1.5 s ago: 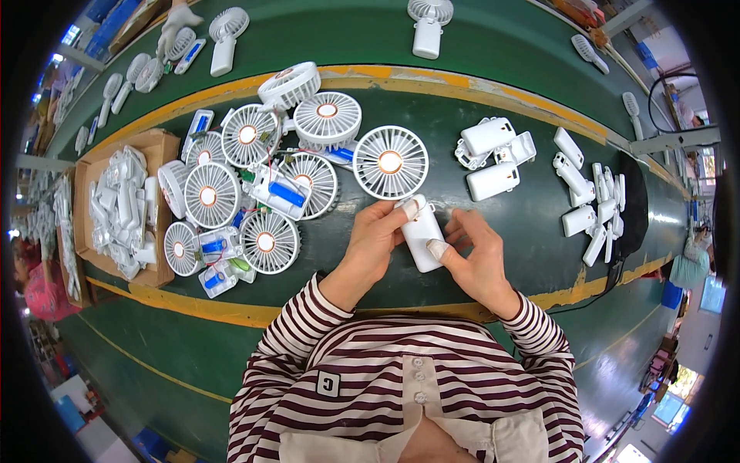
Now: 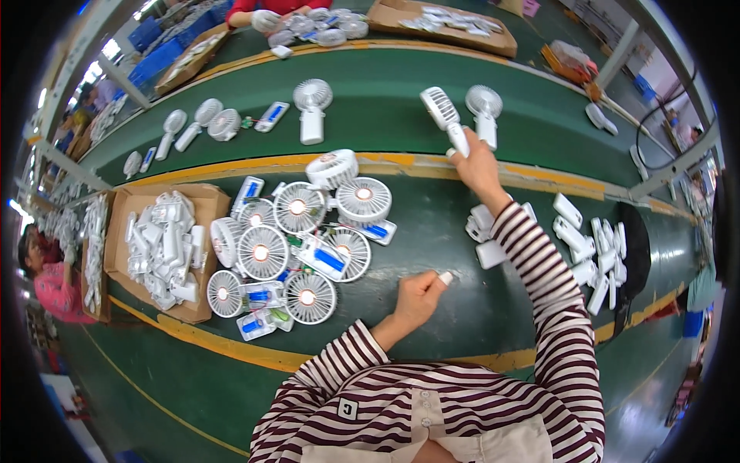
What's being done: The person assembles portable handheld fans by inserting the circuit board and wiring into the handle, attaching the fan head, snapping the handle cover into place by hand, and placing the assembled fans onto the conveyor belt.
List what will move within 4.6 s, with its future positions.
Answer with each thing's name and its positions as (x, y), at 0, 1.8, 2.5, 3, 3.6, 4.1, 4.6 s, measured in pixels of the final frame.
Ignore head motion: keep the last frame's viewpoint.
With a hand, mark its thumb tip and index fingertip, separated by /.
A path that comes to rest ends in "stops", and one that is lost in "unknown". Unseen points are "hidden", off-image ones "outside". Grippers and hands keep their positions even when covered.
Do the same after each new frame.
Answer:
white handheld fan: (446, 120) (525, 141) stops
white fan with wired battery handle: (237, 122) (299, 103) (485, 243) (465, 243) (476, 259) (447, 271) (433, 251)
left hand: (447, 277)/(440, 291) (308, 98)/(303, 93) (406, 288)/(431, 275) (426, 296)/(405, 256) (426, 286)/(424, 280) (434, 310)/(439, 289) (416, 258)/(424, 269)
right hand: (455, 154)/(468, 130) (417, 222)/(423, 204) (491, 209)/(486, 202) (452, 247)/(478, 206) (502, 232)/(489, 217) (452, 236)/(444, 224) (464, 274)/(473, 254)

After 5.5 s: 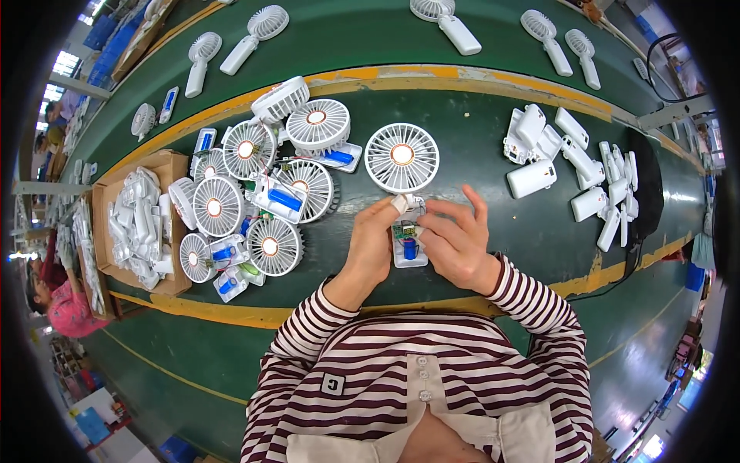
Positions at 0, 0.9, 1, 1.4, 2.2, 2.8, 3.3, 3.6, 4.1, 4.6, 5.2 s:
white fan with wired battery handle: (404, 185) (413, 192) (414, 192) (413, 191) (413, 191) (413, 195) (413, 192) (417, 192) (421, 194) (397, 188) (384, 186)
left hand: (398, 198)/(414, 197) (402, 193)/(421, 198) (406, 194)/(420, 202) (411, 197)/(423, 206) (407, 200)/(420, 207) (412, 222)/(422, 217) (417, 216)/(424, 211) (425, 216)/(433, 212) (429, 218)/(436, 214) (404, 205)/(411, 200) (397, 202)/(403, 194)
right hand: (429, 239)/(427, 234) (447, 210)/(439, 204) (447, 212)/(438, 207) (446, 211)/(438, 204) (439, 219)/(436, 211) (435, 236)/(432, 223) (436, 228)/(438, 220) (440, 227)/(439, 218) (441, 225)/(441, 218) (434, 215)/(429, 202) (423, 258)/(418, 226)

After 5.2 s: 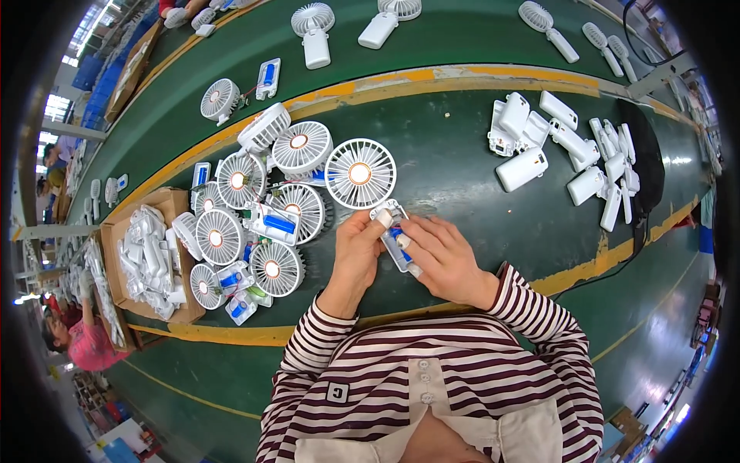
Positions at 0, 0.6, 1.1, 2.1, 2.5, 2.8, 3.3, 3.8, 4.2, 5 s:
white fan with wired battery handle: (372, 199) (382, 198) (378, 202) (405, 200) (409, 199) (408, 197) (399, 197) (390, 196) (382, 171) (430, 34)
white handle cover: (513, 115) (513, 115) (515, 112) (434, 241) (418, 239) (419, 237) (413, 238) (416, 233) (414, 204) (449, 43)
left hand: (387, 213)/(393, 204) (396, 215)/(402, 207) (392, 216)/(401, 214) (391, 205)/(411, 211) (386, 202)/(413, 209) (388, 202)/(413, 209) (402, 211)/(411, 210) (409, 222)/(412, 200) (393, 192)/(399, 178) (425, 221)/(425, 201)
right hand: (420, 264)/(409, 234) (411, 270)/(404, 235) (503, 119)/(522, 116) (446, 266)/(446, 221) (427, 261)/(434, 227) (426, 262)/(429, 225) (418, 259)/(425, 220) (407, 247)/(403, 236) (404, 214)/(401, 202) (354, 149)/(348, 136)

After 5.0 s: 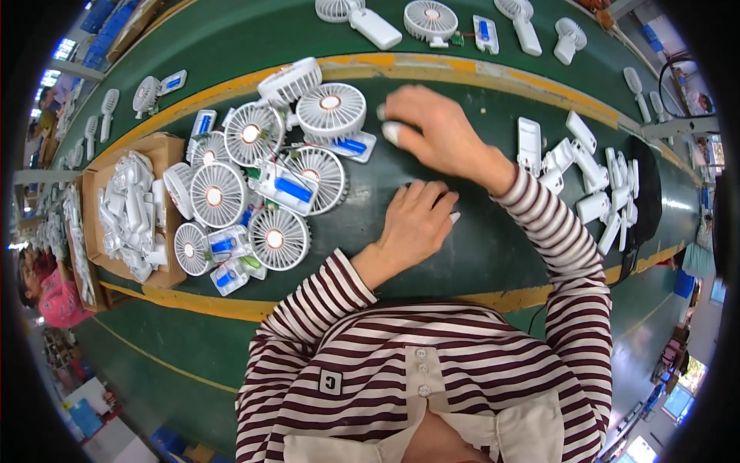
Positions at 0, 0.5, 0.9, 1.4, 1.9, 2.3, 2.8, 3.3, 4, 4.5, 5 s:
white fan with wired battery handle: (443, 24) (443, 24) (443, 24) (443, 24) (443, 24) (443, 24) (443, 24) (443, 24) (443, 24) (561, 60) (580, 76)
white fan with wired battery handle: (153, 91) (153, 91) (153, 91) (153, 91) (153, 91) (153, 91) (153, 91) (153, 91) (153, 91) (153, 91) (272, 36)
left hand: (446, 218)/(451, 198) (473, 277)/(492, 237) (476, 280)/(501, 239) (481, 290)/(509, 245) (466, 286)/(497, 249) (473, 295)/(503, 247) (466, 294)/(499, 249) (458, 266)/(492, 233) (461, 291)/(496, 243) (389, 241)/(401, 200) (285, 56)/(296, 26)
right hand: (396, 131)/(392, 116) (426, 292)/(411, 279) (460, 291)/(448, 279) (461, 299)/(452, 288) (465, 291)/(455, 280) (438, 297)/(432, 288) (445, 296)/(441, 284) (426, 302)/(422, 292) (452, 283)/(453, 271) (558, 58)/(568, 46) (572, 73)/(587, 62)

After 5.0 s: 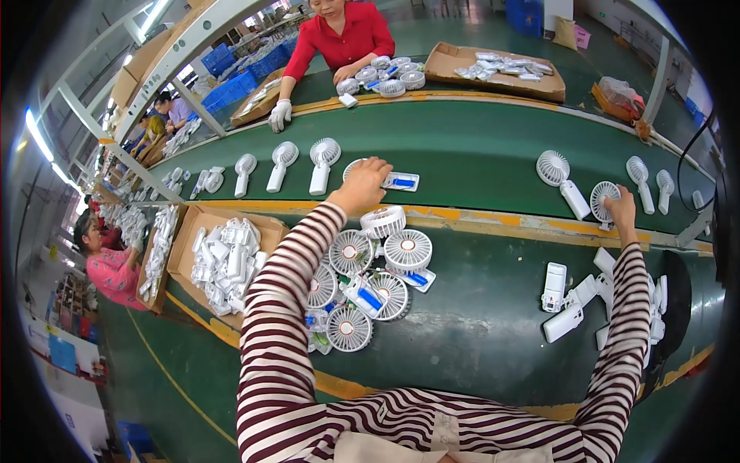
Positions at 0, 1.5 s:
white fan with wired battery handle: (607, 203) (501, 325)
white fan with wired battery handle: (372, 177) (270, 265)
left hand: (379, 189)/(390, 166) (257, 276)/(251, 265)
right hand: (606, 200)/(619, 184) (519, 317)/(533, 289)

